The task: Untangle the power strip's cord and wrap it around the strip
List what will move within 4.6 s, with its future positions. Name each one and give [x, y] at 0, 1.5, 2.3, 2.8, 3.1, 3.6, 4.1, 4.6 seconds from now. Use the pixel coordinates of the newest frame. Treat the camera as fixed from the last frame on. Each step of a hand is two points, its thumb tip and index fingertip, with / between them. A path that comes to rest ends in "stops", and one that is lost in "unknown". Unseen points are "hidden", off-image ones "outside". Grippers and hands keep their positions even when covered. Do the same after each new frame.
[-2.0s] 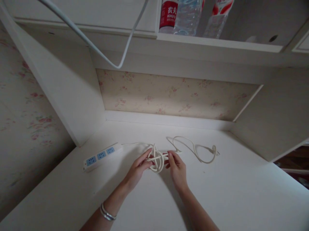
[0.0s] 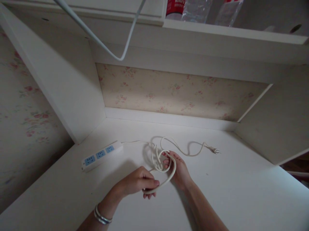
white power cord with plug: [162, 163] [154, 163] [162, 161] [159, 163] [160, 160] [162, 154] [160, 153] [157, 154]
left hand: [160, 183]/[152, 197] [162, 178]/[158, 184] outside/[163, 229] [165, 173]/[164, 185] [160, 167]/[158, 175] [144, 158]/[148, 162] [134, 152]/[135, 143] [155, 165]/[159, 156]
right hand: [169, 152]/[166, 153] [158, 159]/[154, 159] [172, 151]/[170, 149] [165, 154]/[162, 151] [170, 150]/[170, 148] [180, 149]/[179, 148] [181, 149]/[176, 150] [162, 158]/[158, 162]

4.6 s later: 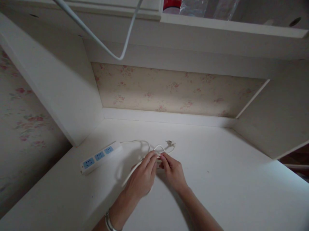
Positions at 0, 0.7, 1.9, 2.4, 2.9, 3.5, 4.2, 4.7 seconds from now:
left hand: [155, 165]/[160, 156] [149, 159]/[143, 161] unknown
right hand: [163, 157]/[158, 161] [175, 148]/[172, 151] [179, 147]/[178, 152] [178, 149]/[178, 149] [181, 151]/[181, 151] [170, 155]/[169, 157] [164, 168]/[161, 163] [149, 177]/[148, 163]

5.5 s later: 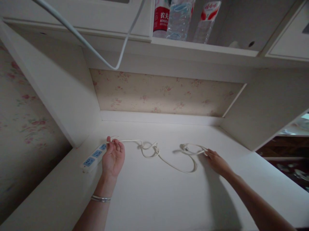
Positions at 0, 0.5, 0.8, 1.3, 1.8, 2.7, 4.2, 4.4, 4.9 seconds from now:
white power cord with plug: [156, 151] [156, 149] [158, 150] [154, 148] [151, 154] [150, 155] [151, 158] [154, 159] [151, 161]
left hand: [112, 143]/[109, 138] [118, 143]/[117, 138] [137, 148]/[136, 142] [145, 161]/[148, 153] [147, 157]/[150, 156] [149, 159]/[148, 158] [142, 157]/[138, 162] [150, 167]/[149, 167] [151, 170]/[159, 176]
right hand: [206, 157]/[201, 155] [215, 155]/[209, 148] [172, 159]/[169, 154] [162, 155]/[160, 155] [157, 156]/[155, 155] [156, 158]/[152, 157] [162, 152]/[161, 152] [165, 150]/[163, 151] [162, 153]/[160, 152]

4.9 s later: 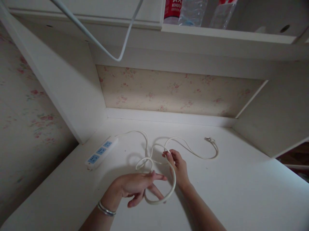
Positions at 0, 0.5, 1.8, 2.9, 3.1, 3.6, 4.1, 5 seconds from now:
white power cord with plug: [157, 163] [159, 161] [155, 157] [161, 158] [160, 157] [161, 152] [162, 152] [173, 154]
left hand: [157, 173]/[165, 180] [164, 171]/[164, 175] [149, 153]/[165, 169] [142, 159]/[145, 148] [139, 158]/[141, 148] [141, 157]/[143, 147] [142, 149]/[145, 145] [147, 152]/[153, 154]
right hand: [169, 155]/[166, 153] [161, 161]/[158, 158] [167, 154]/[163, 154] [186, 147]/[184, 149] [187, 148]/[187, 149] [181, 149]/[183, 146] [128, 193]/[127, 182] [250, 117]/[247, 115]

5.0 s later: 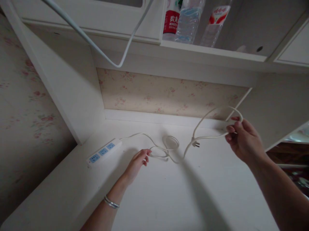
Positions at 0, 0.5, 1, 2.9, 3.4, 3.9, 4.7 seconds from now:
white power strip with blue sockets: [104, 153] [104, 153] [104, 153] [104, 153] [104, 153] [104, 152] [131, 152]
white power cord with plug: [170, 153] [170, 151] hidden [163, 155] stops
left hand: [146, 151]/[151, 153] [149, 154]/[149, 151] [152, 160]/[152, 156] [150, 160]/[152, 160] [150, 160]/[152, 160] [128, 147]/[129, 143] [137, 153]/[132, 146]
right hand: [234, 121]/[232, 119] [253, 152]/[251, 153] unknown

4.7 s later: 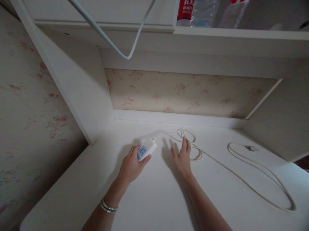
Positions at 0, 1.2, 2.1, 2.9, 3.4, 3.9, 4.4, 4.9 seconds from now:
white power strip with blue sockets: [141, 153] [150, 160] [157, 174] [143, 154] [152, 161] [176, 196] [153, 167] [139, 151]
white power cord with plug: [197, 148] [189, 156] [191, 159] [189, 163] [195, 176] [188, 181] [195, 180] [172, 183]
left hand: [147, 155]/[142, 147] [156, 164]/[153, 149] [157, 178]/[164, 165] [148, 156]/[144, 145] [153, 166]/[155, 153] [171, 198]/[178, 185] [157, 171]/[154, 155] [144, 153]/[139, 144]
right hand: [173, 147]/[184, 137] [157, 164]/[155, 163] [164, 169]/[169, 167] [159, 163]/[158, 165] [159, 172]/[164, 173] [181, 153]/[178, 165] [161, 165]/[160, 168] [160, 188]/[163, 193]

